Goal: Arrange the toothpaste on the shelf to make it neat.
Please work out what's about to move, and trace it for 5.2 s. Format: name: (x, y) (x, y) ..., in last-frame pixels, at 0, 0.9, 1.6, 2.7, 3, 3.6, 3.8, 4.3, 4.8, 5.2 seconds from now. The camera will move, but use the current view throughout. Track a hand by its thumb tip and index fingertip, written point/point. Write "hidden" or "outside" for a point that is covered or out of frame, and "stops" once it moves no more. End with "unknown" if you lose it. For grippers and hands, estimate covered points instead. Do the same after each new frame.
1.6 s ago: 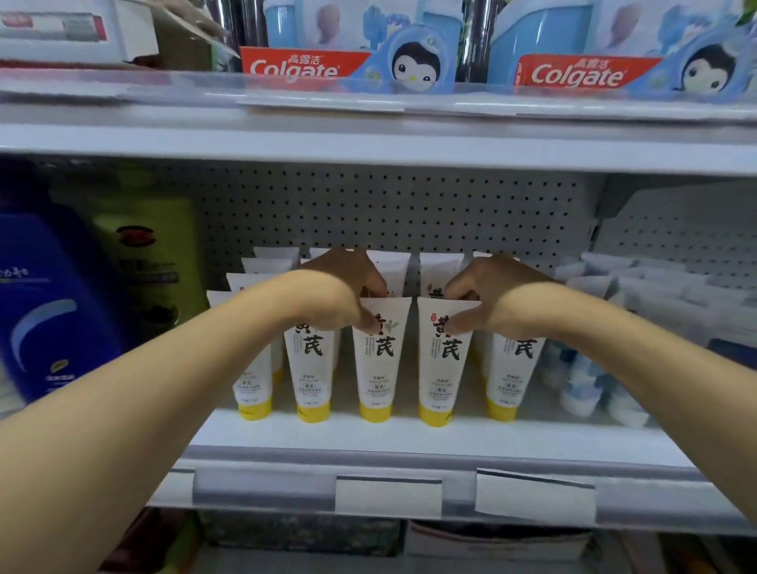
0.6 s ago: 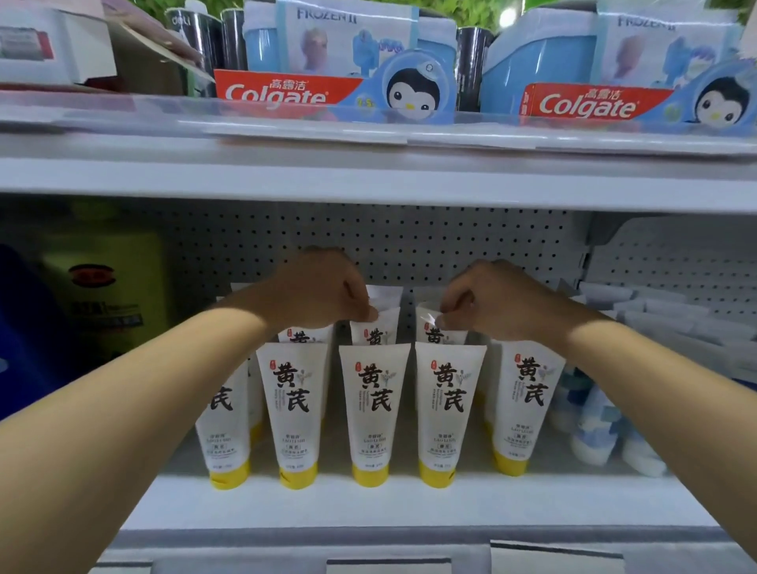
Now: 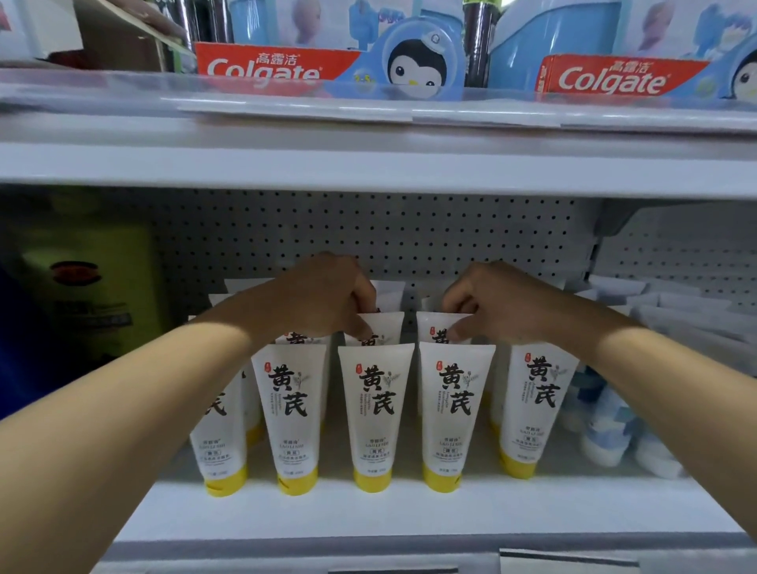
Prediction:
left hand: (375, 334)/(374, 325) (385, 322)/(382, 320) (372, 311)/(370, 302) (379, 289)/(380, 292) (371, 265)/(381, 263) (375, 291)/(370, 282) (375, 291)/(370, 280) (375, 291)/(371, 280) (409, 261)/(418, 255) (430, 268)/(438, 260)
right hand: (440, 338)/(438, 337) (440, 337)/(435, 337) (433, 306)/(447, 305) (432, 313)/(444, 314) (435, 289)/(436, 291) (439, 286)/(438, 287) (436, 285)/(443, 288) (445, 266)/(433, 265) (514, 293)/(497, 291) (502, 300)/(498, 299)

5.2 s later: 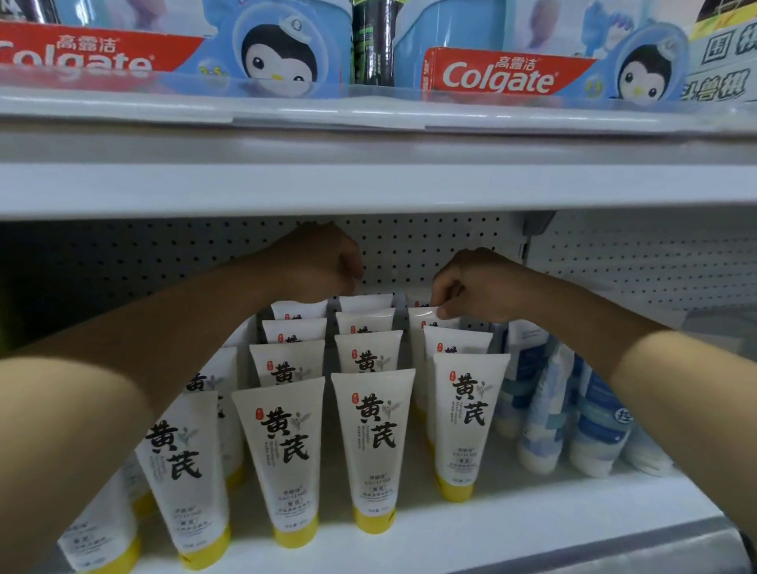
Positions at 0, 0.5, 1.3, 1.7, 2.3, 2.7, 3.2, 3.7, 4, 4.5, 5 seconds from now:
white tube with yellow cap: (465, 426) (465, 426) (465, 426) (465, 426) (465, 426) (465, 426) (460, 433) (464, 439) stops
left hand: (354, 283)/(364, 272) (361, 286)/(370, 278) (365, 291)/(369, 286) (364, 296)/(373, 289) (413, 305)/(420, 304) (454, 353)/(453, 348) (466, 389)/(462, 377) (478, 384)/(468, 355) (501, 348)/(489, 322) (573, 357)/(561, 320) (576, 361)/(541, 351)
right hand: (433, 311)/(429, 310) (431, 288)/(430, 285) (438, 283)/(418, 267) (455, 344)/(461, 353) (451, 339)/(448, 339) (464, 314)/(447, 306) (503, 307)/(477, 291) (509, 311)/(482, 294) (548, 310)/(510, 289) (670, 325)/(619, 305) (608, 361)/(634, 353)

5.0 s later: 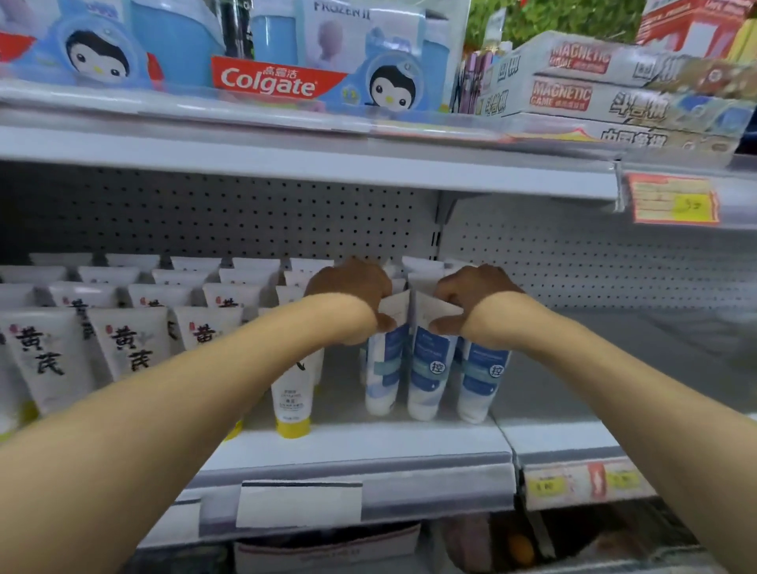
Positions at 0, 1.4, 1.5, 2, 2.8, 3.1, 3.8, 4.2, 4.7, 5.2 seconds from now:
white and blue tube: (386, 355) (370, 367) stops
white and blue tube: hidden (399, 291) (399, 291) (399, 291) (387, 293) (378, 295) (376, 295) stops
left hand: (397, 320)/(377, 311) (386, 323)/(387, 300) (394, 302)/(390, 292) (373, 263)/(380, 267) (383, 296)/(375, 289) (372, 295)/(368, 291) (372, 293)/(370, 291) (373, 252)/(371, 258) (365, 250)/(366, 255) (378, 283)/(355, 279)
right hand: (424, 322)/(446, 317) (488, 311)/(488, 311) (491, 327)/(491, 324) (494, 326)/(492, 322) (441, 276)/(436, 275) (426, 301)/(436, 299) (419, 292)/(416, 294) (473, 273)/(487, 280) (474, 295)/(470, 292) (464, 263)/(455, 263)

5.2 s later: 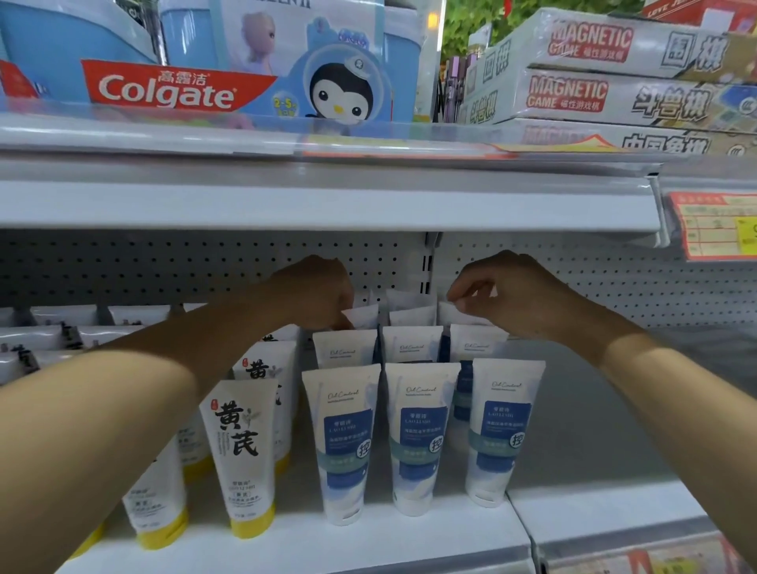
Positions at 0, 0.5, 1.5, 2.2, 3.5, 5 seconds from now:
white and blue tube: (361, 317) (352, 318) (343, 320) stops
white and blue tube: hidden (380, 299) (343, 302) hidden hidden (355, 304)
left hand: (356, 325)/(330, 320) (348, 325)/(332, 319) (287, 297)/(303, 292) (399, 301)/(394, 298) (407, 295)/(402, 305) (397, 282)/(399, 282)
right hand: (457, 299)/(446, 299) (396, 281)/(369, 277) (343, 303)/(341, 298) (452, 283)/(469, 295) (472, 284)/(466, 288) (465, 298)/(452, 293)

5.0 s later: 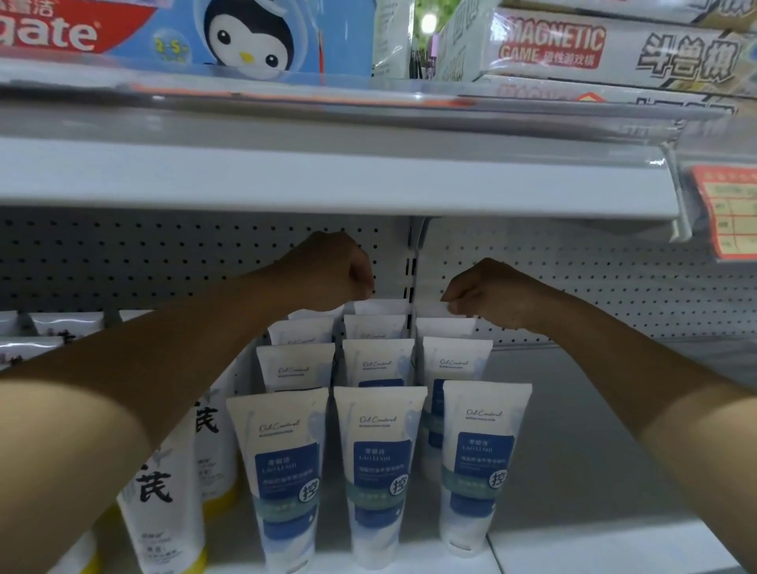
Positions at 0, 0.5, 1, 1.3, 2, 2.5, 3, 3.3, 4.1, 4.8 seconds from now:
white and blue tube: (283, 483) (283, 483) (283, 483) (283, 483) (283, 483) (283, 483) (283, 483) (283, 483) (283, 483) (286, 467)
white and blue tube: (378, 476) (378, 476) (378, 476) (378, 476) (378, 476) (378, 476) (376, 465) (374, 456) (384, 469) (384, 475)
left hand: (369, 286)/(373, 287) (373, 309)/(374, 299) (370, 310)/(368, 305) (370, 309)/(369, 304) (333, 285)/(347, 268) (318, 462)/(306, 423) outside/(355, 521) (394, 541)/(357, 512) (388, 552)/(337, 503) (304, 537)/(261, 515)
right hand: (447, 306)/(434, 299) (447, 305)/(434, 299) (447, 303)/(433, 301) (448, 293)/(430, 293) (491, 292)/(474, 279) (506, 476)/(548, 421) (444, 537)/(474, 486) (451, 538)/(470, 494) (451, 539)/(478, 482) (473, 533)/(523, 454)

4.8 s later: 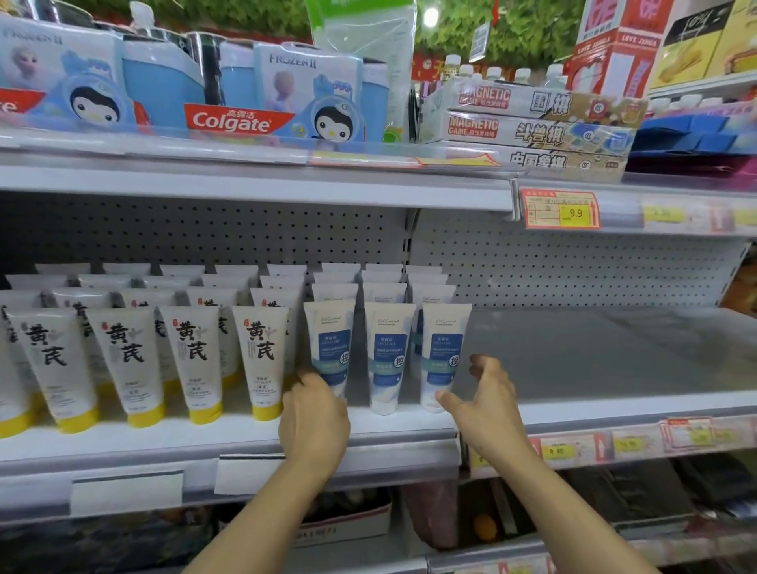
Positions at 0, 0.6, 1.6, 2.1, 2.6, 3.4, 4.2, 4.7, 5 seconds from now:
left hand: (340, 395)/(314, 383) (337, 393)/(318, 380) (304, 269)/(299, 272) (338, 281)/(342, 276) (339, 300)/(333, 299) (337, 300)/(335, 298) (346, 284)/(350, 284) (347, 258)/(353, 258) (377, 265)/(380, 260)
right hand: (436, 386)/(469, 350) (441, 369)/(477, 333) (400, 269)/(388, 268) (383, 300)/(383, 300) (383, 301)/(384, 301) (419, 260)/(409, 264) (435, 303)/(434, 304) (430, 266)/(425, 261) (429, 289)/(428, 285)

